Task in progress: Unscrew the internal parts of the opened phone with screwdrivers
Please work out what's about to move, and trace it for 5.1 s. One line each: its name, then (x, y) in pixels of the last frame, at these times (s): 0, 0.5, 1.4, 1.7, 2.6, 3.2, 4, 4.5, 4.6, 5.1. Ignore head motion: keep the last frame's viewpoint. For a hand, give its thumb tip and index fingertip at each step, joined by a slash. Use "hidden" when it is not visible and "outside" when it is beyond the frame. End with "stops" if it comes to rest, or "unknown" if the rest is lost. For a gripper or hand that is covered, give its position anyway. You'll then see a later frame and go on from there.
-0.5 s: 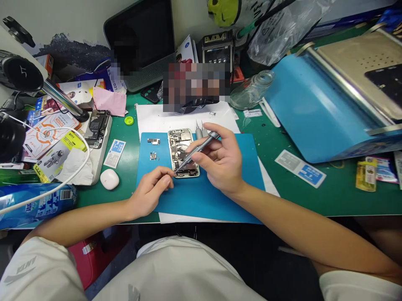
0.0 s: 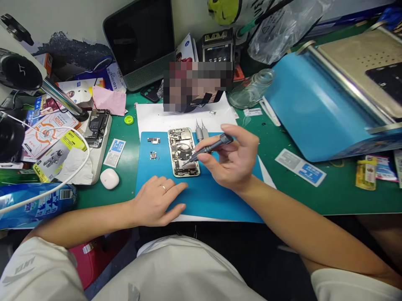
gray precision screwdriver: (209, 148) (194, 156) (191, 158) (191, 158) (190, 163) stops
left hand: (185, 206)/(187, 186) (187, 206)/(182, 175) stops
right hand: (198, 157)/(219, 129) (187, 163)/(187, 147) (184, 165)/(182, 149) (183, 166)/(182, 149) (190, 167)/(183, 156) (191, 169)/(187, 157) (191, 167)/(185, 157) (194, 166)/(187, 155) (194, 167)/(185, 158) (191, 168)/(185, 160)

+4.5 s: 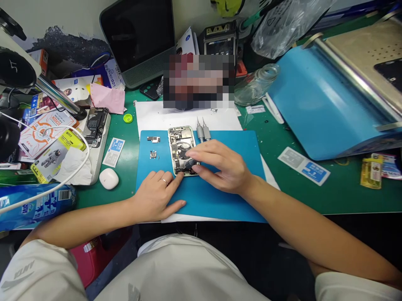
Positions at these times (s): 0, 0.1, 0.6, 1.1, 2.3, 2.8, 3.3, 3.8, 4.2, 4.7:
gray precision screwdriver: (191, 164) (190, 164) (190, 164) (189, 166) (187, 166) (190, 161) (191, 160) (192, 158) (203, 155) (201, 156)
left hand: (187, 203)/(183, 174) (188, 203)/(183, 174) (188, 203)/(183, 174) (188, 204)/(183, 173) (187, 203)/(184, 173) (187, 203)/(183, 174) (187, 203)/(185, 175) (184, 191)/(179, 173) (178, 177)/(179, 169) (177, 174)/(177, 176)
right hand: (195, 166)/(188, 155) (194, 166)/(186, 158) (192, 168)/(185, 160) (194, 167)/(185, 161) (192, 168)/(184, 159) (191, 167)/(188, 152) (189, 168)/(190, 152) (190, 165)/(194, 148) (197, 163)/(209, 143) (195, 165)/(205, 144)

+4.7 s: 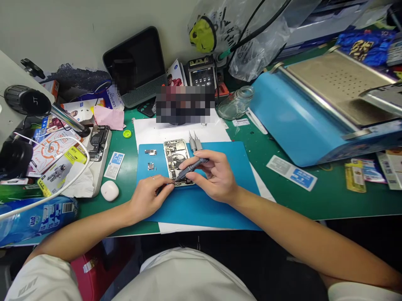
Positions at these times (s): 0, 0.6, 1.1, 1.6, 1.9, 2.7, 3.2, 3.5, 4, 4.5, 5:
gray precision screwdriver: (192, 167) (190, 169) (191, 168) (192, 168) (191, 168) (197, 163) (182, 170) (180, 171) (175, 173) stops
left hand: (174, 185)/(175, 186) (174, 186)/(175, 186) (175, 187)/(175, 188) (175, 188)/(175, 186) (175, 187)/(175, 187) (179, 197)/(179, 186) (183, 204)/(179, 183) stops
right hand: (188, 176)/(194, 157) (187, 176)/(194, 157) (187, 177)/(192, 158) (188, 177)/(195, 158) (187, 176)/(195, 158) (192, 169)/(201, 151) (181, 176)/(181, 163) (180, 176)/(179, 162) (179, 178)/(173, 166) (180, 179)/(172, 171) (180, 177)/(170, 168)

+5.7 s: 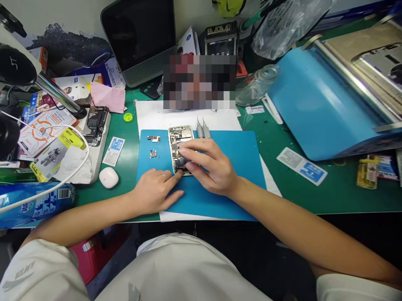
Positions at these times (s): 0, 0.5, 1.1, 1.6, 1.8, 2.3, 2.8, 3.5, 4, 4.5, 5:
gray precision screwdriver: (180, 162) (179, 165) (179, 164) (179, 166) (178, 167) (177, 168) (201, 148) (203, 148) (196, 154) (196, 154) (198, 157)
right hand: (188, 163)/(180, 151) (186, 167)/(176, 158) (186, 166)/(174, 158) (184, 167)/(171, 163) (184, 166)/(171, 161) (184, 168)/(170, 163) (198, 156)/(205, 135) (198, 157)/(199, 139) (193, 159)/(191, 145) (193, 159)/(189, 146) (190, 162)/(190, 153)

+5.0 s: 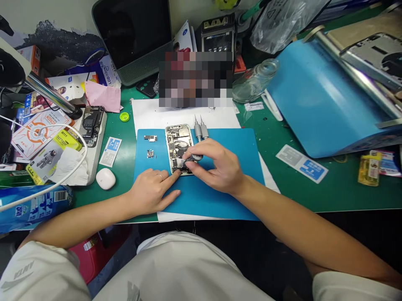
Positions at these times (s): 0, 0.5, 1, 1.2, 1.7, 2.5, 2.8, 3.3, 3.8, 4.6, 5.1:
gray precision screwdriver: (193, 158) (189, 162) (188, 161) (188, 161) (189, 163) (186, 167) (210, 157) (243, 117) (235, 122) (213, 133) (211, 134)
right hand: (187, 163)/(185, 154) (183, 166)/(181, 153) (184, 166)/(181, 154) (190, 164)/(182, 152) (188, 165)/(180, 157) (189, 169)/(175, 162) (200, 157)/(202, 140) (227, 119)/(223, 115) (224, 123)/(213, 122) (213, 132)/(205, 128) (208, 132)/(202, 137)

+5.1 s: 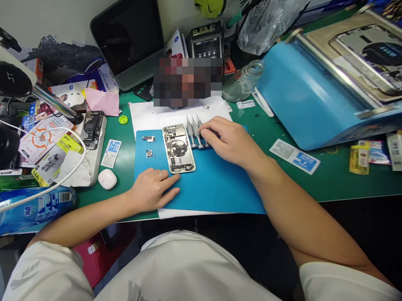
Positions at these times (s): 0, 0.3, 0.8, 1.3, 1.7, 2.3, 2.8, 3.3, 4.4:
gray precision screwdriver: (197, 132) (197, 132) (195, 130) (208, 123) (213, 120) (218, 118) (224, 116) (239, 123) (221, 123)
right hand: (203, 130)/(198, 135) (196, 149)/(198, 145) (199, 143)/(200, 143) (210, 131)/(210, 130) (213, 123)/(212, 123) (228, 110)/(225, 114) (239, 99)/(236, 109) (272, 89)/(256, 111) (212, 126)/(214, 109)

